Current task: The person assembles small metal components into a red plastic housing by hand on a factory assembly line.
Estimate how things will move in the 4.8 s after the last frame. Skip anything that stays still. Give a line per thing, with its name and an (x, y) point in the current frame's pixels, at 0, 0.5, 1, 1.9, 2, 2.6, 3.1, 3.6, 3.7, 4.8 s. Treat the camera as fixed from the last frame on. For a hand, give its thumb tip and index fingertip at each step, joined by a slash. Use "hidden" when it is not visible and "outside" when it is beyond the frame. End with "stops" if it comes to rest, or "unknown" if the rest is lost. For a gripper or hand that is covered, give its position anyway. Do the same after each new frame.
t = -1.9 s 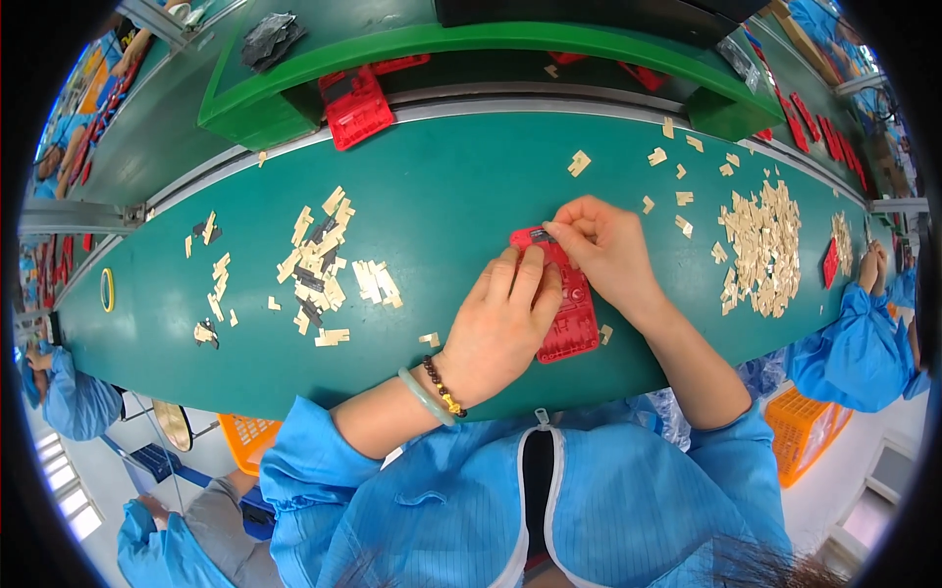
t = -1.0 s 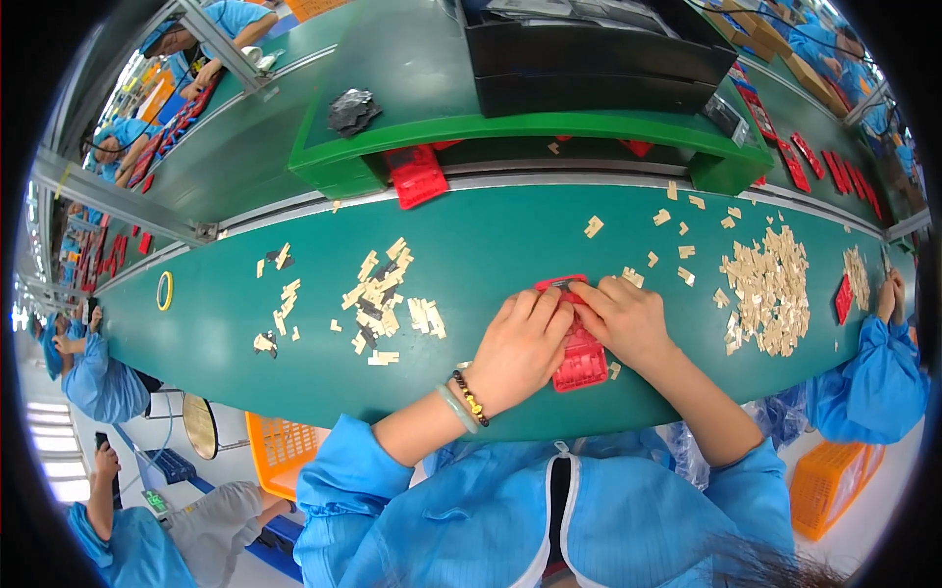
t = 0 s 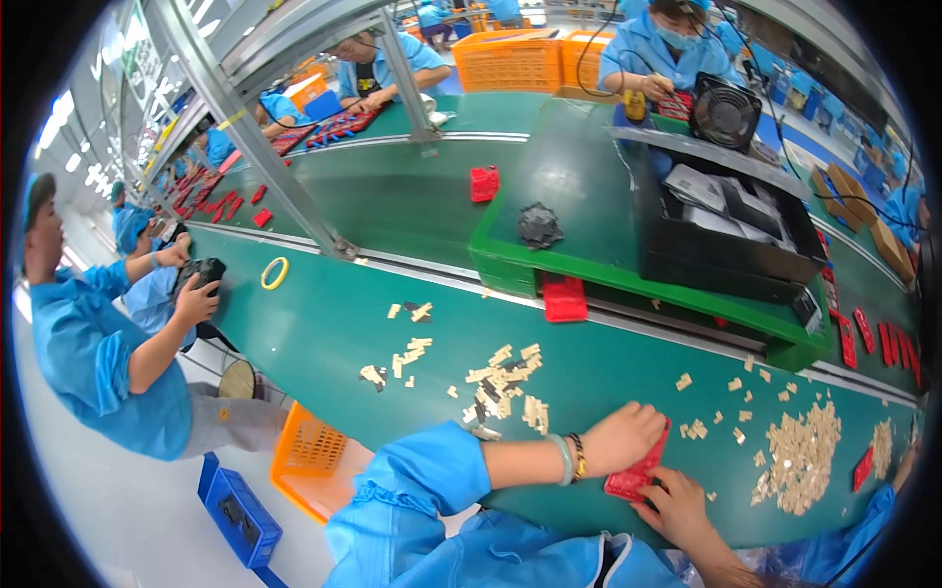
red plastic housing: (637, 463) (617, 467) (596, 362) (677, 317) stops
red plastic housing: (564, 298) (564, 298) (565, 299) (637, 423) (640, 428) (630, 452) (627, 456) (627, 456) (627, 456) (630, 447)
small black adhesive piece: hidden hidden hidden hidden hidden hidden (574, 377) (613, 421) (618, 429) (665, 461)
left hand: (640, 444)/(654, 423) (636, 449)/(643, 429) (575, 371)/(590, 341) (527, 413)/(534, 394) (527, 411)/(531, 395) (528, 384)/(530, 382) (564, 379)/(566, 377) (609, 433)/(610, 430) (612, 439)/(615, 431) (618, 445)/(621, 434)
right hand: (634, 509)/(644, 494) (635, 503)/(638, 489) (664, 405)/(662, 391) (627, 471)/(641, 453) (623, 484)/(636, 467) (613, 506)/(621, 491) (594, 422)/(597, 390) (625, 422)/(631, 411) (624, 434)/(628, 423) (665, 469)/(676, 461)

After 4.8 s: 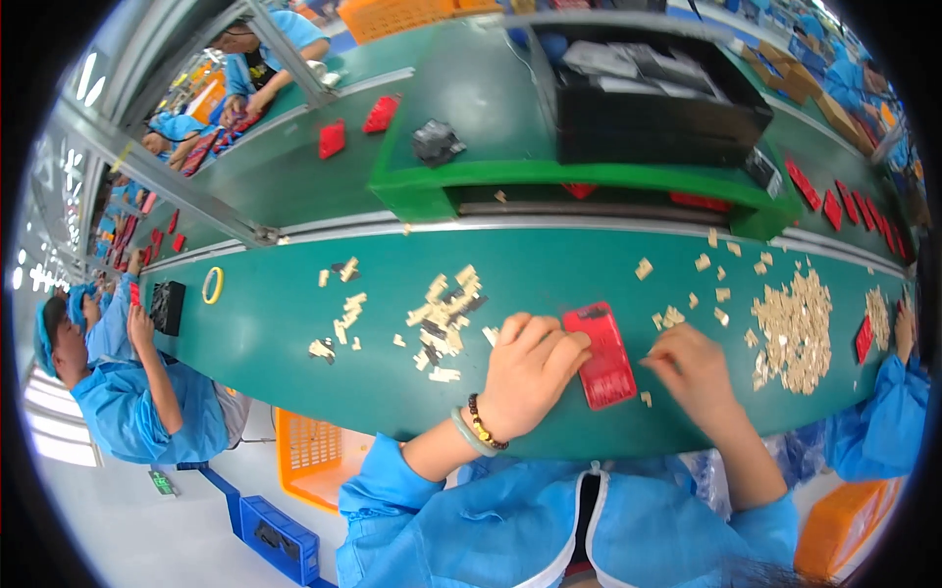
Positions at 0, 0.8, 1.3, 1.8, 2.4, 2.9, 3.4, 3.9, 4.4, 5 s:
red plastic housing: (599, 354) (603, 360) (601, 367) (550, 346) (294, 192) stops
red plastic housing: (699, 200) (699, 200) (699, 200) (679, 186) (577, 350) (572, 387) (572, 397) (571, 397) (573, 397) (580, 404)
small black adhesive piece: (645, 362) (591, 314) (661, 245) hidden hidden (584, 355) (561, 358) (556, 361) (560, 363) hidden
left hand: (585, 355)/(583, 342) (593, 381)/(595, 348) (612, 429)/(627, 368) (545, 425)/(561, 402) (553, 356)/(559, 303) (581, 433)/(592, 393) (583, 430)/(574, 390) (582, 430)/(575, 388) (582, 428)/(573, 380) (590, 384)/(575, 347)
right hand: (647, 370)/(657, 359) (602, 306)/(605, 313) (663, 266)/(666, 248) (701, 207)/(704, 174) (619, 378)/(631, 314) (596, 347)/(596, 343) (563, 351)/(569, 353) (562, 355)/(570, 355) (577, 378)/(578, 364) (600, 444)/(596, 431)

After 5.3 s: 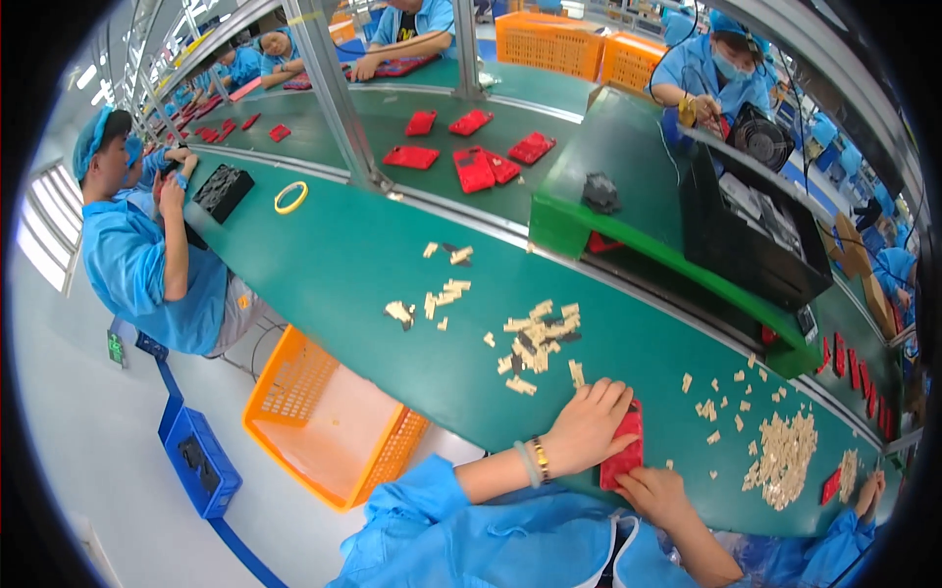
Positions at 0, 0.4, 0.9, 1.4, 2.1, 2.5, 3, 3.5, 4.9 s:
red plastic housing: (623, 444) (694, 306) hidden hidden hidden hidden hidden hidden hidden
red plastic housing with black patch: hidden hidden hidden (692, 327) (644, 406) (657, 400) (678, 383) stops
small black adhesive piece: hidden hidden hidden hidden (572, 316) (575, 303) (646, 397) (644, 399) (668, 425)
left hand: (628, 438)/(629, 390) (550, 365)/(566, 313) (509, 267)/(513, 237) (538, 378)/(564, 359) (550, 329)/(558, 319) (564, 314)/(566, 312) (639, 411)/(641, 391) (630, 411)/(636, 405) (648, 424)/(663, 418)
right hand: (616, 493)/(620, 482) (689, 327)/(694, 316) (747, 336)/(755, 323) (692, 364)/(694, 352) (658, 445)/(654, 437) (678, 431)/(675, 424) (655, 395)/(656, 381) (643, 417)/(649, 395) (661, 437)/(669, 422)

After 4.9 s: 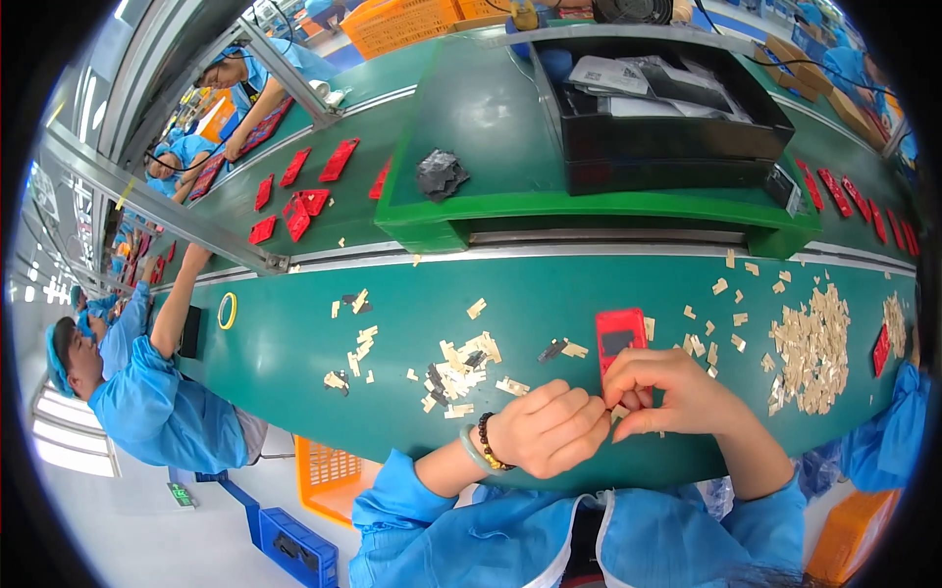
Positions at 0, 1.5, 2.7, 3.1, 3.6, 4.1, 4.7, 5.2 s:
red plastic housing with black patch: (623, 350) (623, 350) (624, 355) (628, 357) (629, 369) (626, 375) (494, 226) (494, 226)
small black adhesive piece: (617, 413) hidden (618, 316) (620, 316) hidden hidden hidden hidden
left hand: (594, 417)/(603, 412) (590, 350)/(599, 321) (623, 375)/(621, 346) (624, 378)/(627, 341) (631, 340)/(633, 321) (619, 363)/(612, 312) (537, 384)/(545, 362) (527, 349)/(529, 322)
right hand: (610, 432)/(617, 409) (634, 321)/(642, 319) (624, 311)/(629, 314) (636, 324)/(637, 314) (645, 415)/(645, 392) (652, 411)/(650, 396) (702, 203)/(706, 191) (676, 223)/(681, 201)

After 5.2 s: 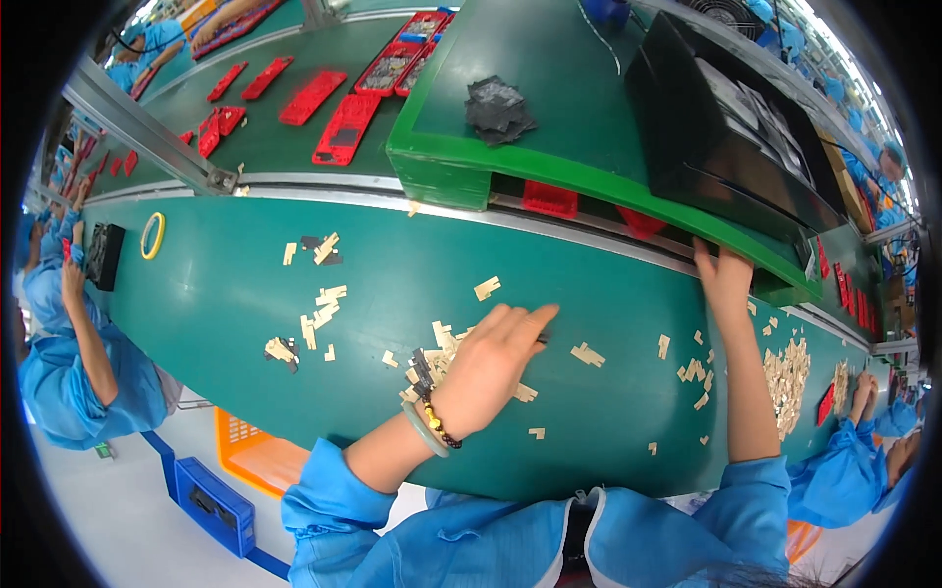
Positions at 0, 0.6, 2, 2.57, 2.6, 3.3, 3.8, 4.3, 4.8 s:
red plastic housing: hidden hidden (644, 350) (641, 351) (638, 350) (629, 366) (630, 367) (631, 367) (636, 375)
small black adhesive piece: (542, 338) (558, 357) (669, 391) (674, 392) (672, 388) (629, 314) (616, 313) (635, 317) hidden
left hand: (540, 350)/(553, 322) (552, 360)/(549, 346) (622, 427)/(640, 412) (607, 402)/(631, 392) (605, 400)/(630, 389) (610, 379)/(621, 347) (610, 379)/(620, 346) (611, 372)/(623, 348) (626, 335)/(634, 315)
right hand: (694, 246)/(704, 227) (669, 233)/(681, 205) (678, 384)/(693, 372) (654, 415)/(665, 400) (659, 408)/(670, 390) (638, 309)/(635, 313) (626, 310)/(624, 314) (649, 321)/(649, 305) (635, 410)/(640, 388)

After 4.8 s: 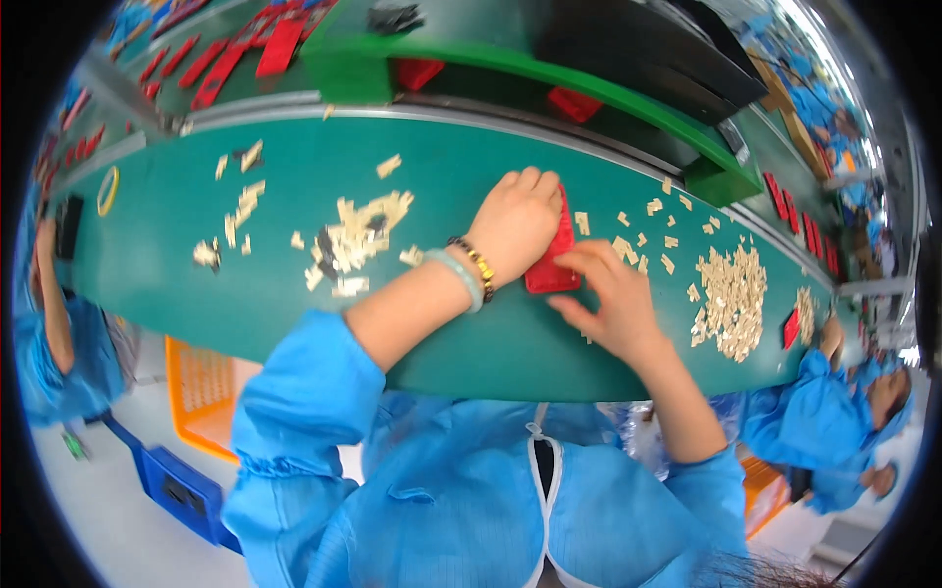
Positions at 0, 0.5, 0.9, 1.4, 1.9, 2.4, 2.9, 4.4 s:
red plastic housing: (555, 247) (553, 265) (501, 106) (514, 88) stops
red plastic housing with black patch: hidden hidden hidden (633, 100) (603, 153) (553, 267) stops
small adhesive piece with tan backing: hidden hidden hidden hidden (398, 167) (515, 230) hidden hidden
left hand: (545, 215)/(550, 195) (557, 230)/(556, 216) (388, 183)/(392, 149) (394, 191)/(390, 184) (383, 173)/(386, 161) (502, 249)/(505, 215) (396, 252)/(406, 236) (519, 240)/(525, 231)
right hand: (561, 290)/(562, 262) (565, 297)/(561, 281) (538, 148)/(531, 129) (639, 138)/(635, 107) (611, 198)/(602, 175) (538, 283)/(546, 233) (641, 266)/(640, 235) (539, 236)/(542, 221)

